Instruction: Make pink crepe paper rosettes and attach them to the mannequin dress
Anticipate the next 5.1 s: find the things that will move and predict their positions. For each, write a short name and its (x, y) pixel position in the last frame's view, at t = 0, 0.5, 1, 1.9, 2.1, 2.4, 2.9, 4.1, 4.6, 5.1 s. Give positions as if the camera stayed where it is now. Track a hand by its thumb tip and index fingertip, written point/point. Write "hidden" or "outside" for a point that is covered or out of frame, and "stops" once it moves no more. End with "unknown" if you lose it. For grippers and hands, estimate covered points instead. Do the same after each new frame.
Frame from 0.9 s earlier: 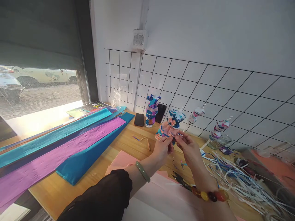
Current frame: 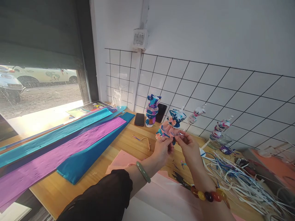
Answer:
mini mannequin in pink and teal ruffled paper dress: (171, 126) (171, 127) (171, 127) (170, 129) (170, 129) (170, 129) (170, 129) hidden (172, 119) (173, 119)
left hand: (174, 138)/(171, 142) (174, 137)/(171, 141) (174, 142)/(173, 143) (176, 152)/(175, 153) (176, 153)/(175, 154) (176, 154)/(176, 155) (178, 155)/(178, 156) (179, 158)/(181, 158) stops
right hand: (176, 136)/(179, 131) (177, 135)/(179, 131) (182, 134)/(185, 131) (193, 133)/(194, 129) (195, 132)/(196, 127) (191, 114)/(194, 113) (181, 106)/(184, 110) unknown

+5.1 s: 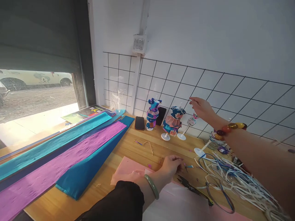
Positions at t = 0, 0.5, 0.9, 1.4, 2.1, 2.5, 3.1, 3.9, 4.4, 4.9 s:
black and yellow scissors: (192, 188) (192, 188) (192, 188) (193, 186) (225, 184) (227, 186) (240, 192) (263, 208) stops
pink crepe paper strip: hidden hidden hidden (211, 205) (211, 205) (211, 205) (217, 207) (217, 195) (222, 184) (213, 186)
left hand: (183, 161)/(184, 161) (184, 161)/(184, 161) (189, 167)/(188, 164) (189, 167)/(187, 156) (200, 182)/(196, 181) (198, 203)/(193, 191) (198, 198)/(195, 195) (196, 198)/(193, 195) (182, 171)/(183, 166) (170, 173)/(164, 171)

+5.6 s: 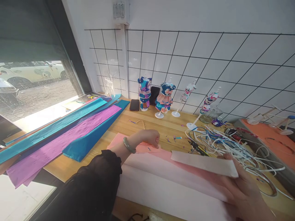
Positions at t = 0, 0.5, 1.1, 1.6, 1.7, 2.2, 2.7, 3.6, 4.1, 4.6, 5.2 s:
pink crepe paper strip: (204, 163) (187, 169) (169, 177) (168, 177) (167, 176) (185, 161) (194, 156) (199, 155) (197, 150) (202, 159) (206, 153)
left hand: (157, 148)/(157, 145) (158, 148)/(158, 147) (162, 142)/(161, 143) (177, 147)/(179, 143) (179, 150)/(181, 143) (186, 162)/(187, 153) (180, 163)/(181, 157) (174, 164)/(171, 167) (158, 160)/(161, 160) (178, 150)/(178, 150) (185, 159)/(180, 161)
right hand: (229, 155)/(221, 166) (214, 176)/(216, 189) (189, 160)/(186, 159) (191, 157)/(194, 163) (190, 159)/(188, 164) (188, 159)/(184, 164) (201, 150)/(197, 157) (210, 148)/(206, 152) (230, 148)/(228, 151) (231, 150)/(228, 149) (235, 150)/(235, 151)

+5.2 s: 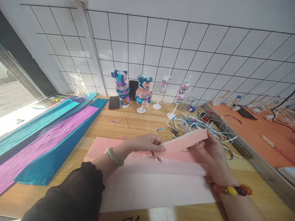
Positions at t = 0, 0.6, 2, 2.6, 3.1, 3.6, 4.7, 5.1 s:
black and yellow scissors: (177, 134) (177, 134) (177, 134) (177, 134) (177, 134) hidden (180, 137) (184, 133)
pink crepe paper strip: (183, 142) (181, 131) (182, 137) (188, 158) (192, 164) (176, 138) (156, 137) (154, 134)
left hand: (166, 151)/(163, 153) (158, 131)/(154, 133) (155, 155)/(149, 155) (172, 163)/(178, 155) (178, 167)/(189, 158) (171, 142)/(170, 144) (161, 127)/(161, 129) (159, 127)/(158, 129)
right hand: (206, 131)/(206, 132) (207, 133)/(208, 132) (206, 130)/(204, 130) (204, 141)/(200, 147) (208, 142)/(202, 153) (202, 132)/(194, 132) (187, 143)/(180, 137) (187, 139)/(184, 129)

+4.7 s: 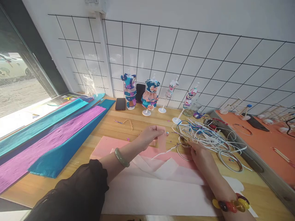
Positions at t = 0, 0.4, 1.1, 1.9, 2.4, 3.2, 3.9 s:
black and yellow scissors: (185, 142) (190, 139) (180, 156) (180, 157) (180, 156) (180, 155) (185, 149)
pink crepe paper strip: (162, 141) (160, 137) (165, 141) (167, 145) (167, 144) (165, 142) (168, 147)
left hand: (167, 131)/(166, 133) (165, 131)/(163, 133) (170, 149)/(170, 143) (168, 153)/(170, 148) (169, 153)/(171, 147) (169, 149)/(170, 143) (175, 151)/(173, 145)
right hand: (192, 149)/(185, 143) (193, 146)/(189, 135) (178, 152)/(175, 160) (177, 153)/(177, 163) (177, 153)/(178, 164) (179, 151)/(175, 159) (173, 152)/(177, 152)

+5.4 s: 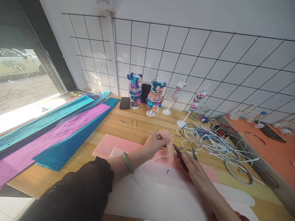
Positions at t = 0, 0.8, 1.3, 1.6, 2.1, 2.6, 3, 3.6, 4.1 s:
pink crepe paper strip: (168, 140) (173, 148) (174, 150) (175, 150) (175, 150) (174, 150) (174, 150) (173, 150) (174, 153)
left hand: (173, 141)/(170, 136) (179, 149)/(177, 140) (180, 151)/(178, 145) (180, 151)/(178, 145) (180, 151)/(178, 146) (180, 151)/(177, 145) (181, 151)/(178, 147) (176, 142)/(175, 143) (179, 148)/(177, 144)
right hand: (181, 154)/(175, 159) (182, 153)/(182, 169) (182, 154)/(177, 164) (183, 154)/(175, 156) (181, 153)/(173, 152) (181, 153)/(173, 155) (180, 153)/(173, 156) (179, 154)/(175, 160) (181, 153)/(173, 152)

